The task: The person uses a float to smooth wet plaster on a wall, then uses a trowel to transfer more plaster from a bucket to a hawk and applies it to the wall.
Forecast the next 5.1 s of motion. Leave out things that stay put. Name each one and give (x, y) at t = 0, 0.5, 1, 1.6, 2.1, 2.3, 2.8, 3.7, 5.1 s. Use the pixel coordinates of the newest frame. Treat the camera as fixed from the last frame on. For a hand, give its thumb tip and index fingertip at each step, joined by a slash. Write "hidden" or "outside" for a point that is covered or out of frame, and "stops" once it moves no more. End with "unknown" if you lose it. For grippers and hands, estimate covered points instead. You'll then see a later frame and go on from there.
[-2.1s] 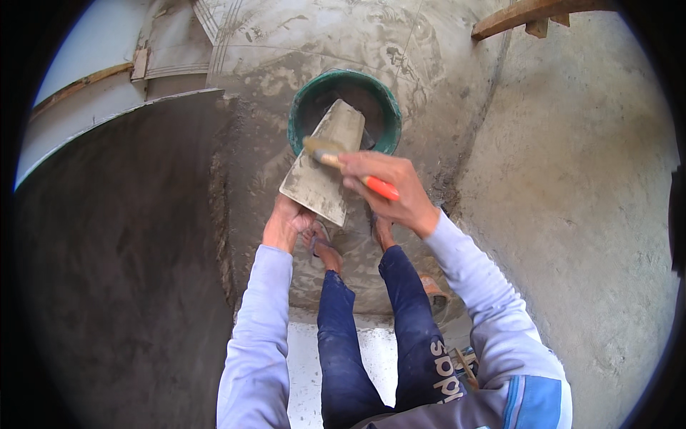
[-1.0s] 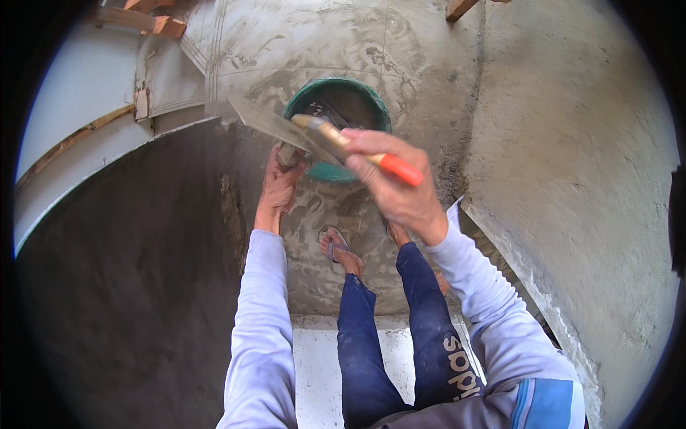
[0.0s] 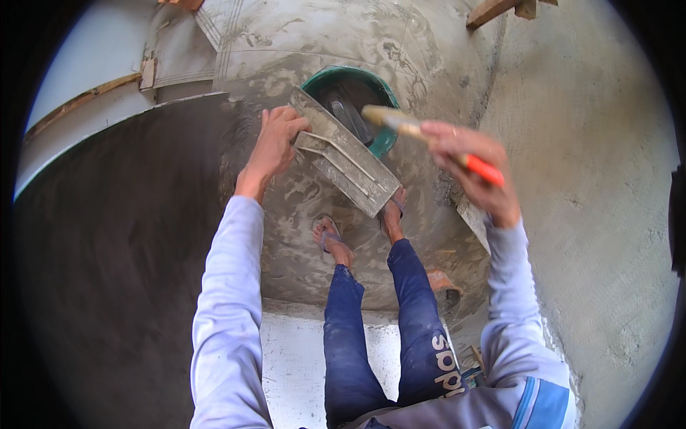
rectangular steel trowel: (343, 156) (327, 184) (293, 162) (292, 111) (303, 95) (290, 93) (343, 85) (348, 160) (348, 160)
paintbrush with orange-tipped handle: (431, 138) (362, 141) (362, 144) (350, 110) (344, 89) stops
black plastic float: (348, 118) (348, 118) (348, 118) (348, 118) (332, 136) (347, 129) (388, 119) (596, 292) hidden
left hand: (287, 138)/(306, 129) (293, 155)/(308, 153) (296, 174)/(295, 160) (309, 135)/(299, 123) (318, 128)/(306, 117) (316, 122)/(303, 116) (339, 126)/(324, 112) (366, 403)/(369, 382) outside
right hand: (434, 158)/(427, 147) (384, 148)/(377, 141) (357, 151)/(359, 141) (348, 136)/(356, 115) (354, 126)/(341, 106) (364, 119)/(358, 99) (421, 121)/(409, 125) (543, 126)/(537, 103) unknown

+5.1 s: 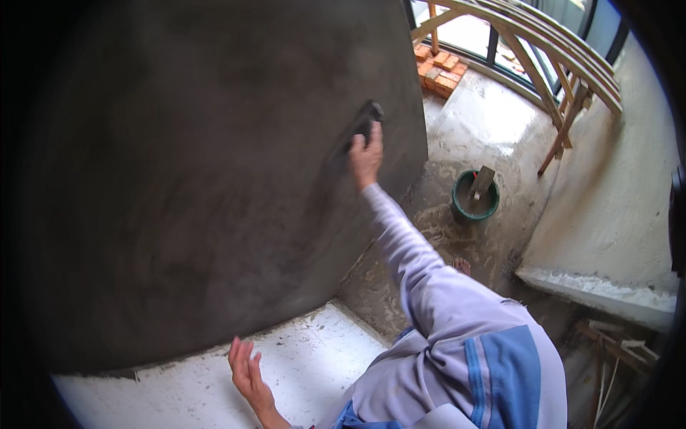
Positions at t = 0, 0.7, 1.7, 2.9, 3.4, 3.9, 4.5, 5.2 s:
black plastic float: (362, 130) (357, 71) (229, 10) outside outside outside outside (387, 41)
left hand: (250, 355)/(244, 339) (191, 338)/(156, 324) (160, 262)/(125, 274) unknown
right hand: (353, 140)/(373, 124) (342, 82)/(359, 58) outside outside outside outside unknown

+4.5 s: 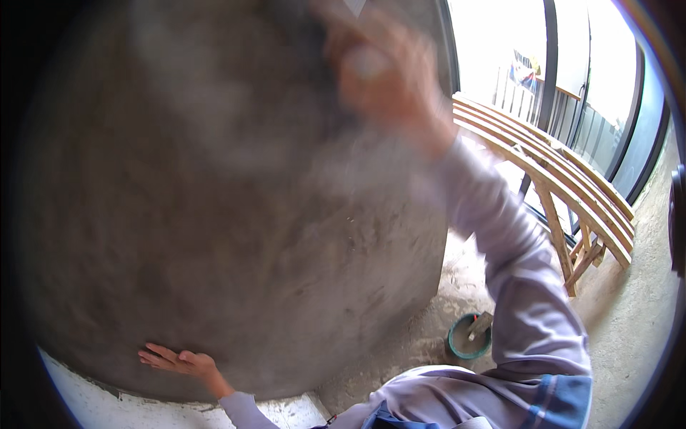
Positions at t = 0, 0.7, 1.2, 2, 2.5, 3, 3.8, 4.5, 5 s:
black plastic float: (334, 48) (427, 230) (384, 292) (438, 230) (421, 133) (241, 18) (106, 70) hidden hidden
left hand: (180, 353)/(146, 342) (177, 353)/(148, 339) (178, 365)/(148, 346) (180, 364)/(153, 339) (191, 352)/(161, 336) (183, 328)/(155, 314) (184, 323)/(149, 313) (243, 383)/(233, 364) (220, 404)/(214, 380)
right hand: (336, 71)/(319, 34) (416, 227)/(430, 211) (381, 296)/(394, 287) (428, 226)/(440, 211) (422, 128)/(438, 104) (277, 10)/outside (131, 47)/(105, 48) unknown

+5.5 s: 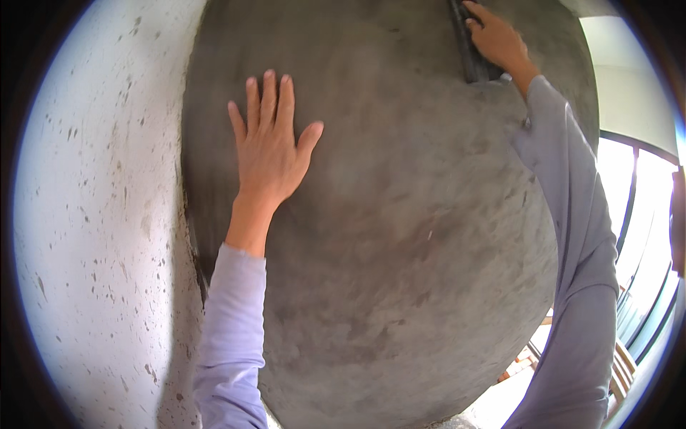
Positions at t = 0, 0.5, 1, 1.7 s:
black plastic float: (477, 41) (519, 108) (441, 28) (234, 309)
left hand: (319, 126)/(288, 81) (412, 147)/(416, 103) (258, 262)/(221, 231) outside/(305, 420)
right hand: (466, 27)/(460, 12) (518, 88)/(520, 70) (425, 13)/outside (262, 295)/(238, 284)

